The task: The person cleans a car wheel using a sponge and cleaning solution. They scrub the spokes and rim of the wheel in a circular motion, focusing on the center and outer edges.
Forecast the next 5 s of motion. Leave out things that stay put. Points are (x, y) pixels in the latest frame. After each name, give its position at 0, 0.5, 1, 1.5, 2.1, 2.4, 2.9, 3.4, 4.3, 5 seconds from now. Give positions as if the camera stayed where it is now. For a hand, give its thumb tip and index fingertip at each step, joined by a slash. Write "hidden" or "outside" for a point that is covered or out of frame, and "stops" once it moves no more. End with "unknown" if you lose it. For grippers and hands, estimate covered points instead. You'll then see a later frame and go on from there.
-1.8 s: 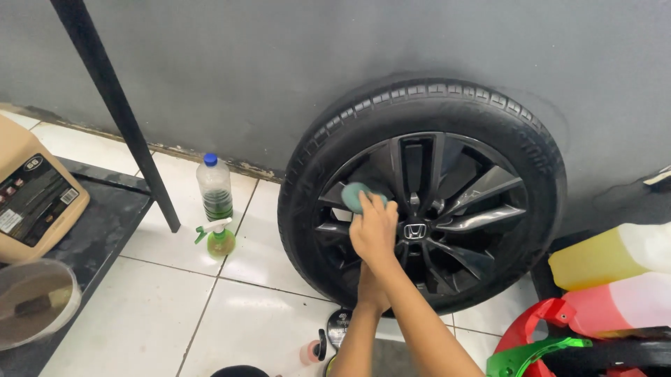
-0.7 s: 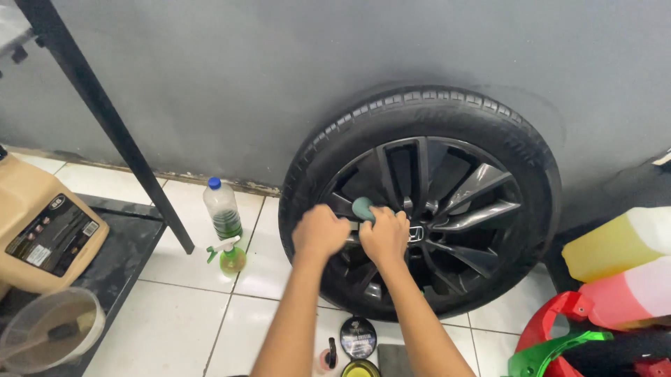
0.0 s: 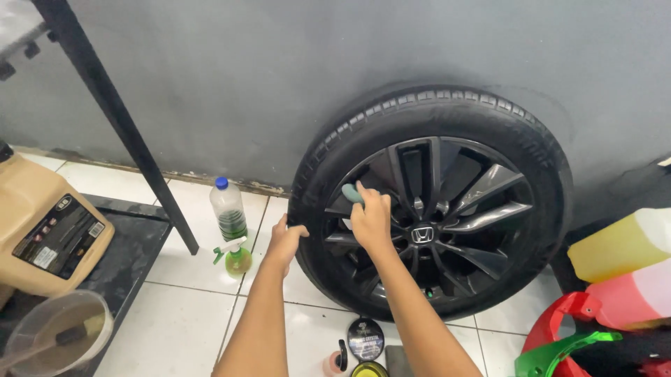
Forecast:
round teal sponge pad: (354, 195) (359, 201) (372, 214) (360, 214) (346, 209) (399, 238) (333, 230) (336, 243) (348, 242) (366, 245)
right hand: (361, 206)/(358, 185) (359, 219)/(357, 192) (365, 240)/(369, 211) (357, 238)/(356, 210) (343, 231)/(341, 204) (392, 256)/(395, 231) (340, 246)/(326, 228) (343, 262)/(332, 240) (349, 265)/(343, 241) (364, 268)/(361, 238)

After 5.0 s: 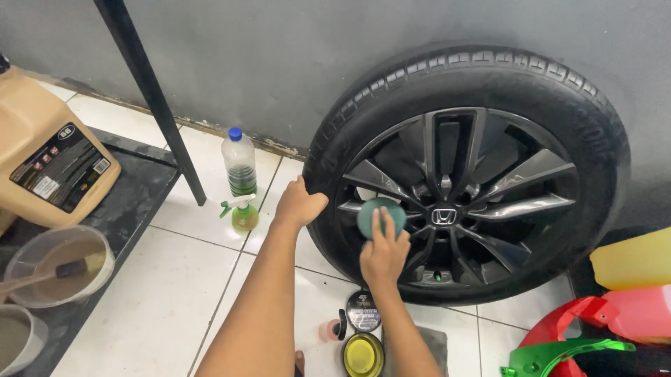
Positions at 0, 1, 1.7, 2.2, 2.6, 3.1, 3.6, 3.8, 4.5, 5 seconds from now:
round teal sponge pad: (381, 220) (399, 225) (364, 227) (351, 232) (359, 235) (348, 240) (351, 244) (347, 234) stops
right hand: (375, 244)/(376, 212) (393, 249)/(394, 218) (359, 247)/(354, 225) (346, 253)/(340, 232) (351, 251)/(354, 233) (343, 256)/(347, 237) (347, 257)/(352, 245) (341, 248)/(346, 232) (341, 251)/(350, 237) (339, 250)/(345, 232)

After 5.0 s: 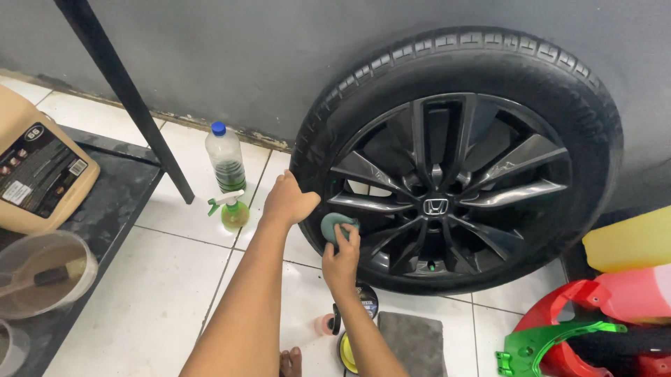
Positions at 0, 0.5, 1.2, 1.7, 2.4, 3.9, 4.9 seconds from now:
round teal sponge pad: (339, 228) (350, 235) (381, 229) (391, 235) (368, 249) (417, 227) (407, 248)
left hand: (306, 203)/(286, 173) (304, 205)/(286, 173) (301, 204)/(286, 172) (302, 202)/(287, 173) (353, 235)/(358, 204) (350, 234)/(361, 208) (380, 268)/(374, 232)
right hand: (331, 243)/(337, 225) (348, 255)/(348, 232) (386, 246)/(381, 227) (395, 250)/(389, 233) (378, 264)/(367, 251) (426, 243)/(414, 225) (415, 264)/(404, 251)

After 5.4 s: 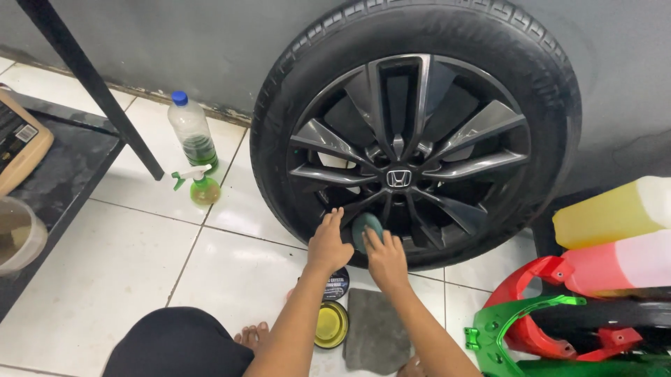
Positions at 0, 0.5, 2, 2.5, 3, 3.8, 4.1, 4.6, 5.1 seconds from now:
round teal sponge pad: (367, 232) (371, 234) (383, 237) (379, 241) (376, 240) (384, 258) (399, 262) (404, 261) (398, 239)
right hand: (373, 248)/(364, 236) (380, 248)/(369, 237) (375, 251)/(385, 234) (369, 251)/(380, 238) (362, 249)/(369, 238) (380, 271)/(379, 254) (398, 273)/(394, 259) (405, 268)/(398, 257) (409, 257)/(402, 236)

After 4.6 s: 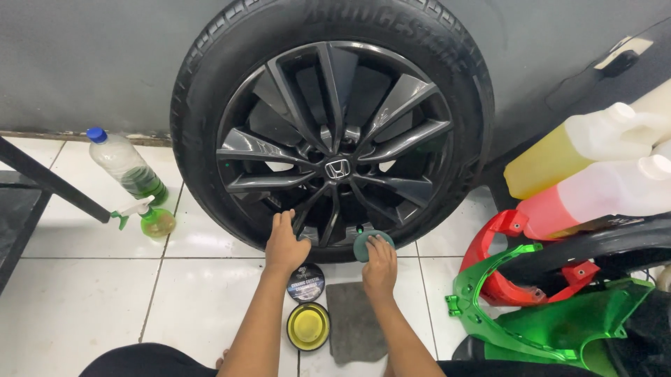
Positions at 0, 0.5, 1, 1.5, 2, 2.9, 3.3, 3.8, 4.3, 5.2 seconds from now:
round teal sponge pad: (373, 246) (358, 227) (357, 227) (389, 216) (382, 212) (386, 216) (387, 220) (384, 218) (374, 212) (369, 209)
left hand: (306, 243)/(294, 216) (306, 241)/(293, 216) (306, 242)/(294, 216) (327, 247)/(319, 222) (335, 252)/(324, 215) stops
right hand: (375, 254)/(367, 244) (372, 242)/(361, 224) (367, 239)/(361, 232) (397, 235)/(398, 208) (386, 233)/(386, 205) (373, 228)/(391, 210) (373, 230)/(390, 216) (367, 227)/(385, 215) (361, 222)/(375, 208) (358, 220)/(370, 203)

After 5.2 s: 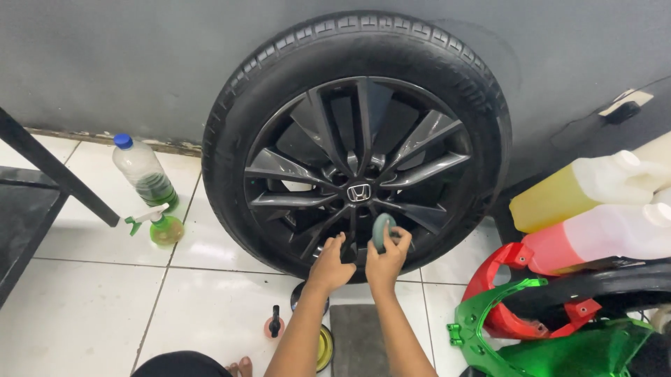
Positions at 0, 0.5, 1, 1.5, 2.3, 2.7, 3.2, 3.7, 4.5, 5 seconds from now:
round teal sponge pad: (383, 231) (371, 223) (368, 222) (371, 222) (388, 230) (393, 228) (416, 208) (409, 208) (409, 208) (381, 210)
right hand: (371, 242)/(383, 225) (374, 238)/(372, 212) (377, 240)/(365, 210) (383, 240)/(368, 211) (390, 247)/(389, 217) (394, 246)/(396, 221) (424, 229)/(416, 201) (414, 231)/(406, 204) (411, 228)/(408, 204) (387, 231)/(379, 206)

